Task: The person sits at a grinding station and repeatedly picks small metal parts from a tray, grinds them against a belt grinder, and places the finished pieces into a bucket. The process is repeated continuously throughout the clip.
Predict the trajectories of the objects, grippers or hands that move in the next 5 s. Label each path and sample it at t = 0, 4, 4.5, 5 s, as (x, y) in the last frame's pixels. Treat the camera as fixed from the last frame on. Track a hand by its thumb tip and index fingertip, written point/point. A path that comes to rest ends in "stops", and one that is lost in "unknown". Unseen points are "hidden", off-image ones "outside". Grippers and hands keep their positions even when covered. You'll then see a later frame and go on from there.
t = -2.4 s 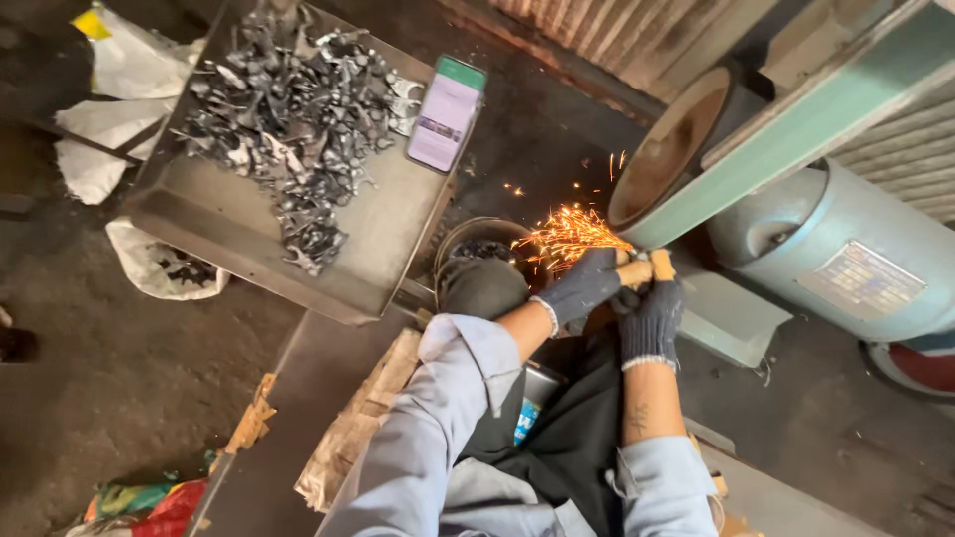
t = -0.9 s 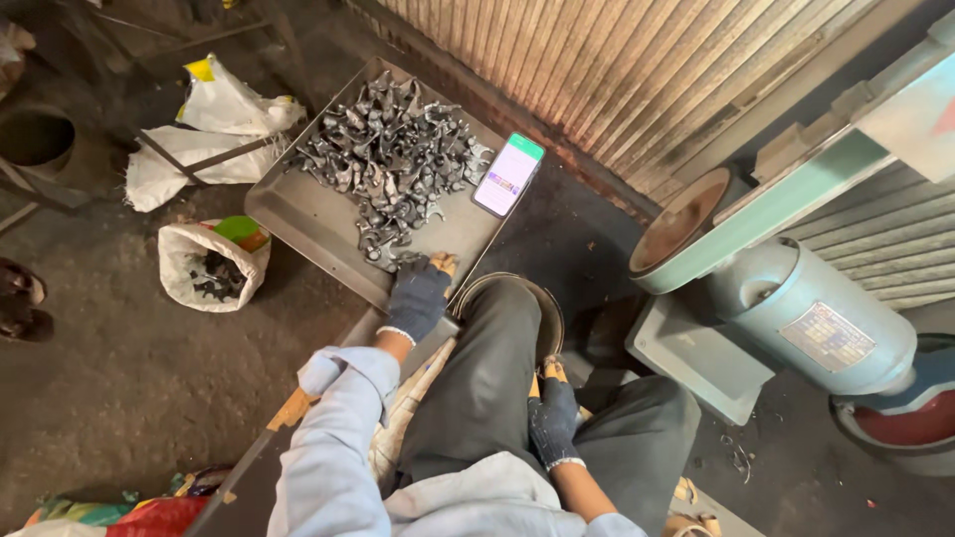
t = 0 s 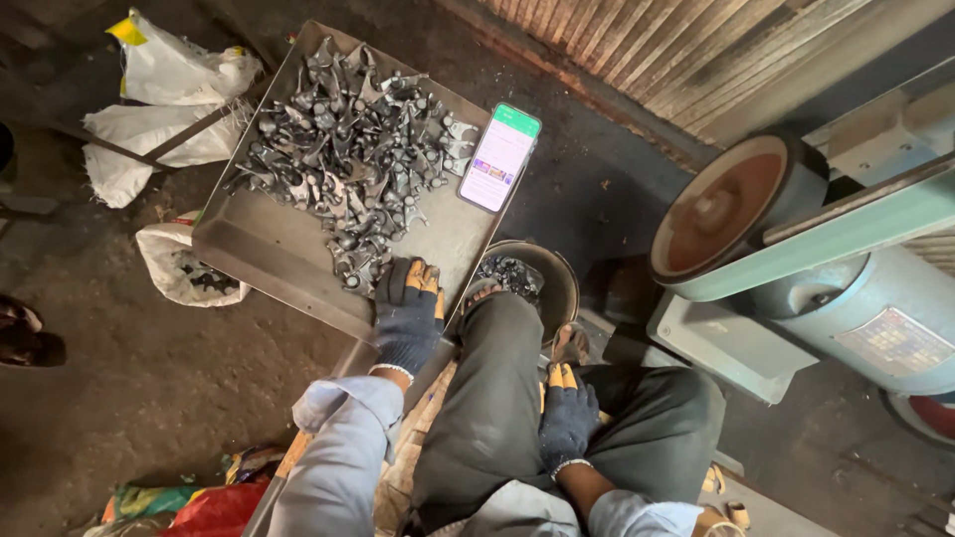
right hand: (546, 388)/(555, 365) (523, 396)/(548, 373) (529, 396)/(547, 372) (535, 392)/(547, 366)

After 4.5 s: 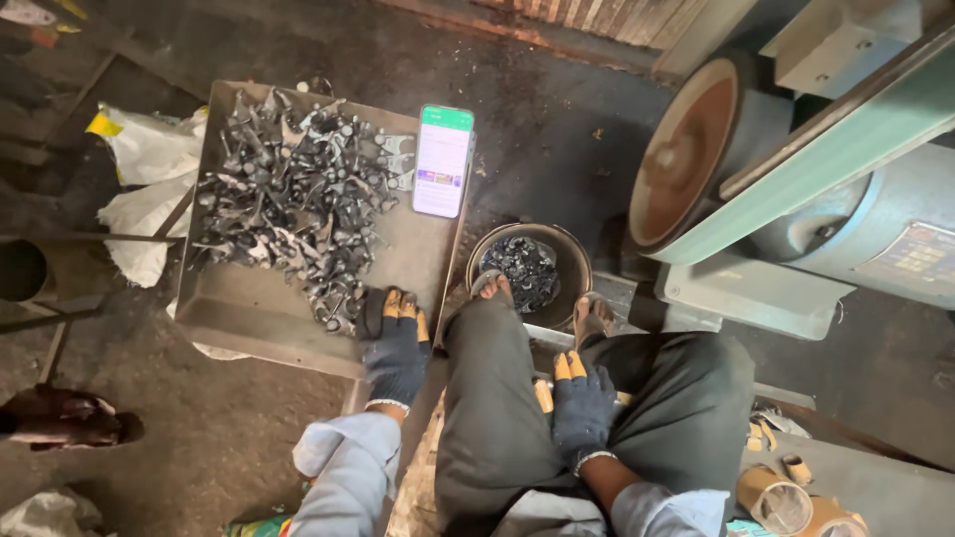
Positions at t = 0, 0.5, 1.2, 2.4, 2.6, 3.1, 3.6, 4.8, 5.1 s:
small forked metal part: hidden hidden hidden (602, 354) (613, 339) (625, 254) (655, 255) (628, 250) (641, 262)
right hand: (548, 384)/(562, 355) (554, 378)/(561, 349) (549, 363)/(556, 336) (632, 359)/(613, 334) (635, 357)/(612, 328) (635, 267)/(620, 268) (670, 264)/(656, 258) (653, 255)/(632, 250) (651, 269)/(636, 265)

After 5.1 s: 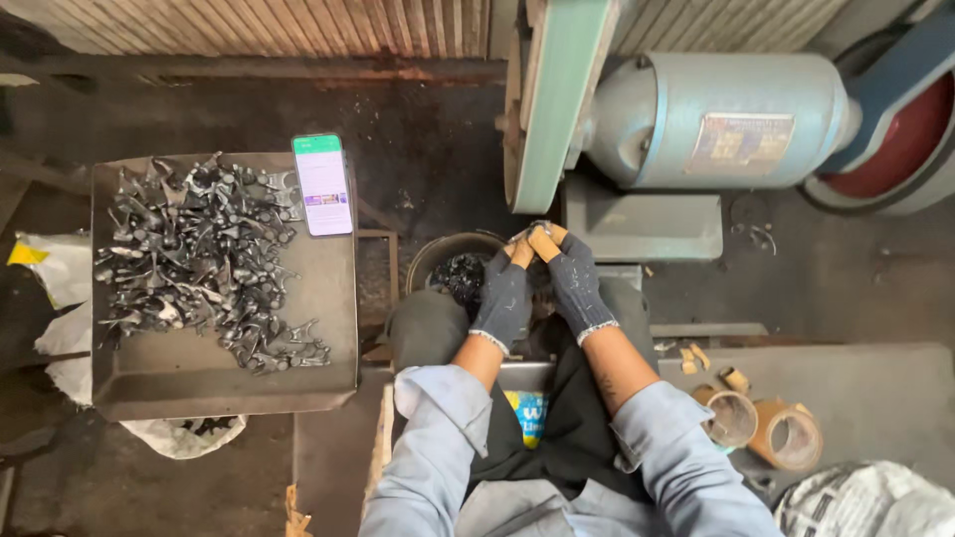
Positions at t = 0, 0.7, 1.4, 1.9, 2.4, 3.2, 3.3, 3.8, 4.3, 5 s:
small forked metal part: (531, 228) (539, 254) (528, 226) (542, 288) (523, 225) (525, 229) (542, 241) (543, 229) hidden hidden
left hand: (522, 240)/(535, 233) (538, 275)/(533, 250) (533, 244)/(541, 232) (553, 317)/(545, 271) (526, 234)/(534, 236) (531, 264)/(526, 265) (542, 260)/(544, 269) (488, 255)/(482, 235) (325, 302)/(328, 292) (518, 300)/(510, 294)
right hand: (536, 230)/(527, 231) (541, 267)/(541, 251) (521, 261)/(512, 231) (548, 291)/(523, 283) (514, 240)/(514, 246) (530, 225)/(520, 236) (551, 232)/(538, 236) (563, 225)/(557, 218) (470, 336)/(474, 300) (528, 293)/(516, 281)

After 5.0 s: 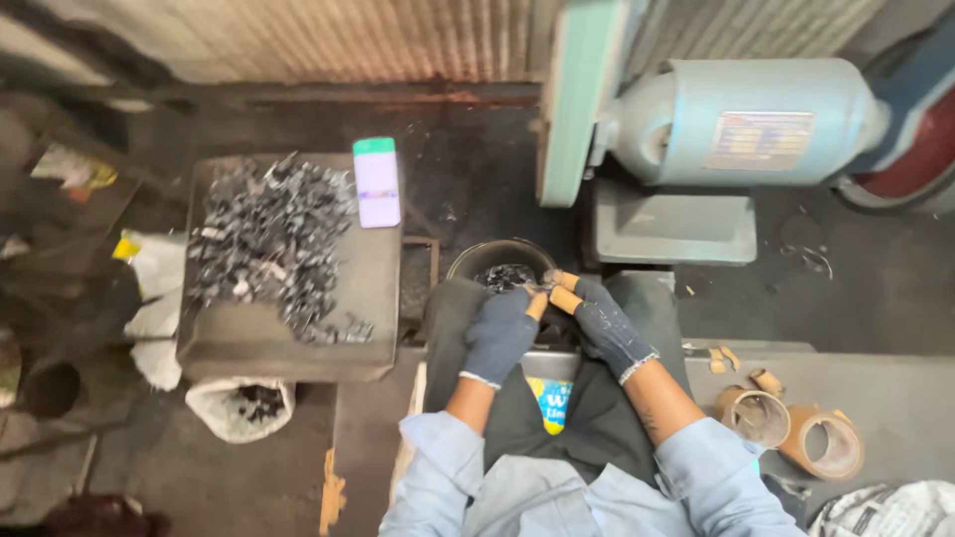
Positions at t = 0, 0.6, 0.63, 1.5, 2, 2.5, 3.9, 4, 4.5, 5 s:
small forked metal part: (539, 286) (553, 226) (558, 224) (569, 246) (564, 223) (554, 232) (552, 266) (551, 257) (551, 234) (557, 283)
left hand: (544, 295)/(537, 291) (547, 236)/(553, 235) (549, 231)/(556, 231) (567, 262)/(563, 249) (563, 238)/(560, 232) (554, 239)/(554, 231) (559, 298)/(567, 266) (553, 290)/(563, 257) (554, 259)/(563, 238) (568, 303)/(563, 259)
right hand: (554, 289)/(544, 280) (560, 230)/(554, 235) (564, 230)/(561, 233) (569, 249)/(580, 233) (564, 222)/(565, 226) (569, 235)/(560, 231) (549, 296)/(554, 270) (540, 298)/(535, 270) (542, 245)/(536, 234) (564, 284)/(546, 280)

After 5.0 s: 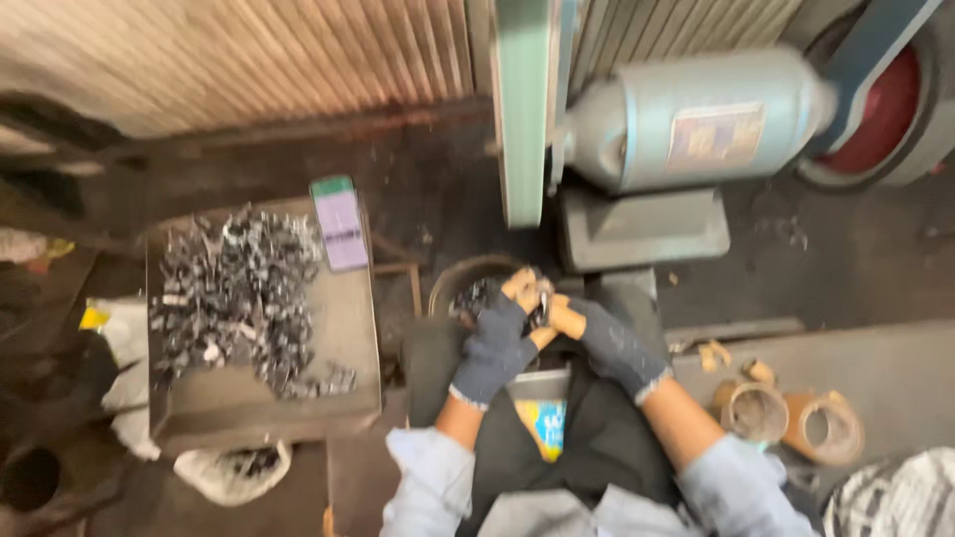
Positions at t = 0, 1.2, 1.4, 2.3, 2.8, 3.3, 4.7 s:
small forked metal part: (542, 304) (523, 242) (526, 244) hidden hidden hidden hidden
small forked metal part: hidden hidden hidden hidden (521, 298) (520, 239) (538, 248)
left hand: (556, 324)/(545, 280) (541, 272)/(542, 262) (532, 281)/(536, 273) (366, 375)/(357, 374) (534, 333)/(507, 288) (526, 243)/(519, 257) (540, 270)/(541, 259)
right hand: (549, 305)/(531, 303) (523, 242)/(517, 247) (531, 241)/(527, 250) (512, 326)/(510, 308) (524, 314)/(516, 304) (530, 235)/(507, 247) (539, 254)/(546, 240)

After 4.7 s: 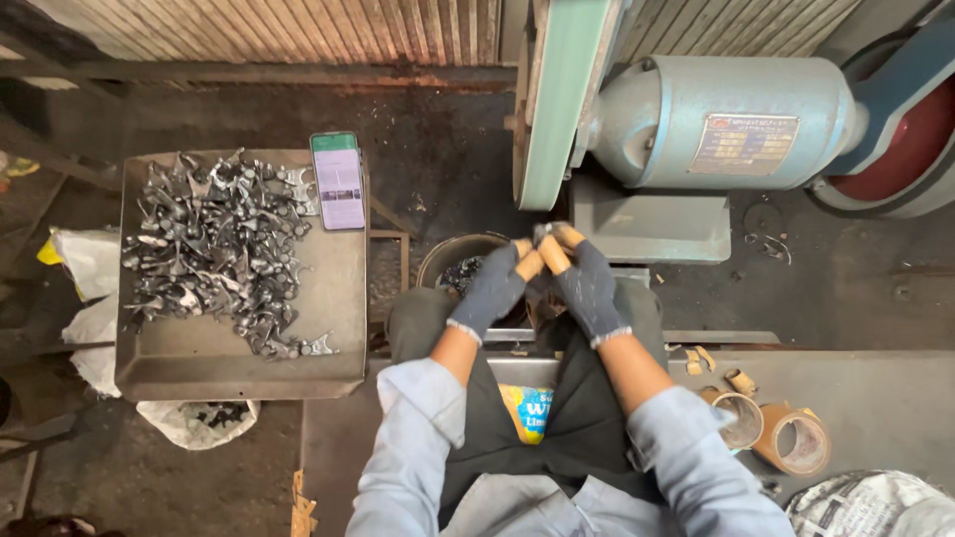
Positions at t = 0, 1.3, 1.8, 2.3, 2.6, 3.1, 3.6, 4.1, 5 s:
small forked metal part: (542, 233) (520, 220) (558, 226) (512, 320) (496, 276) (524, 283) (531, 229) (544, 274) (536, 246)
left hand: (542, 255)/(543, 244) (520, 228)/(522, 226) (556, 236)/(554, 229) (377, 207)/(336, 198) (493, 299)/(474, 266) (525, 313)/(522, 280) (533, 230)/(544, 230) (557, 304)/(539, 253) (545, 294)/(547, 254)
right hand: (542, 239)/(551, 226) (530, 219)/(521, 225) (562, 237)/(557, 223) (508, 335)/(512, 307) (508, 292)/(502, 288) (519, 302)/(526, 282) (518, 239)/(518, 225) (549, 273)/(527, 270) (537, 257)/(522, 259)

